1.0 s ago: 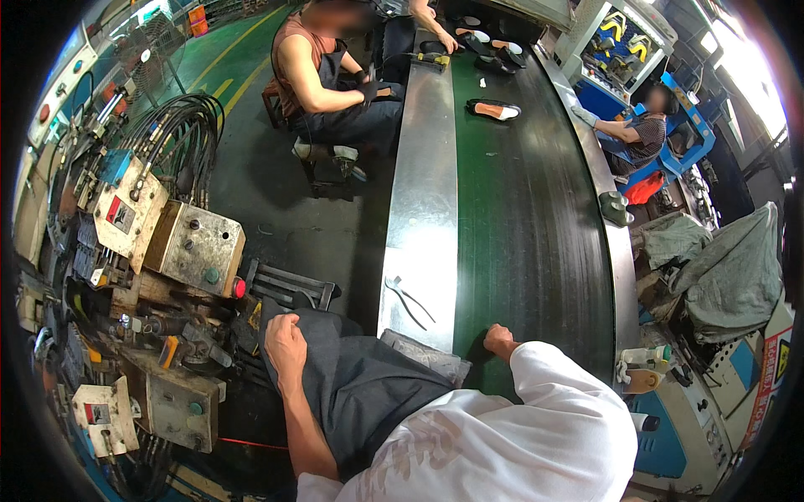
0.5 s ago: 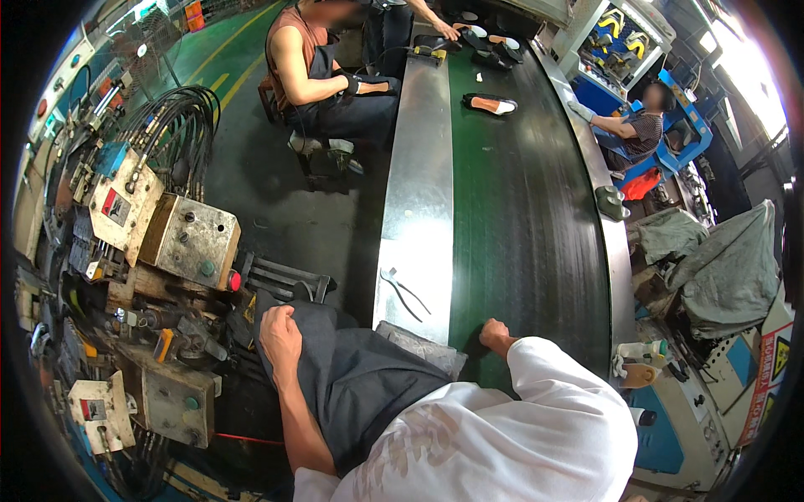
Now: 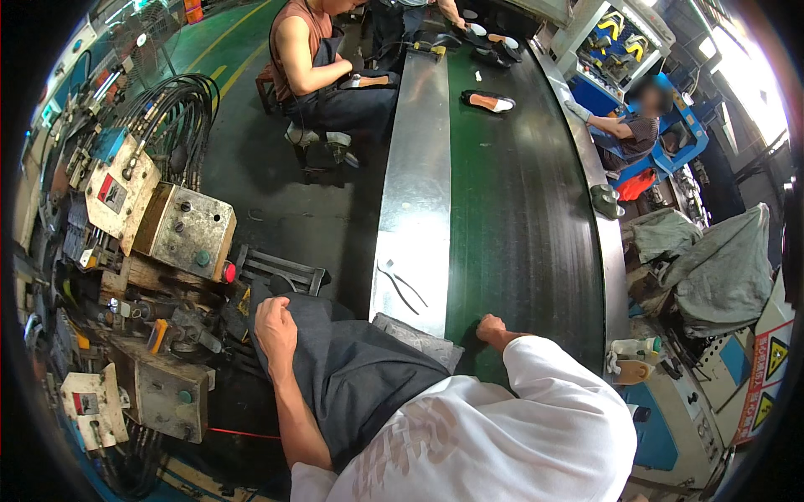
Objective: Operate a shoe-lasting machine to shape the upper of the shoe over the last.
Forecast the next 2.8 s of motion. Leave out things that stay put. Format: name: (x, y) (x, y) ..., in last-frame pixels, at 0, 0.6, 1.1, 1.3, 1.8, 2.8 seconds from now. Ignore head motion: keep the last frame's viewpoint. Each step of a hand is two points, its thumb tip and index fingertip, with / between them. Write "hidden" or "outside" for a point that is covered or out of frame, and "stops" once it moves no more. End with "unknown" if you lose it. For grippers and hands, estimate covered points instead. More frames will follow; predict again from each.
left hand: (281, 309)/(284, 303) (280, 310)/(283, 304) (292, 301)/(295, 294) (280, 314)/(282, 307) (308, 289)/(311, 282) (282, 312)/(284, 305)
right hand: (478, 329)/(484, 328) (468, 328)/(496, 304) (482, 325)/(513, 310) (467, 334)/(492, 309) (500, 324)/(530, 314) (469, 337)/(494, 314)

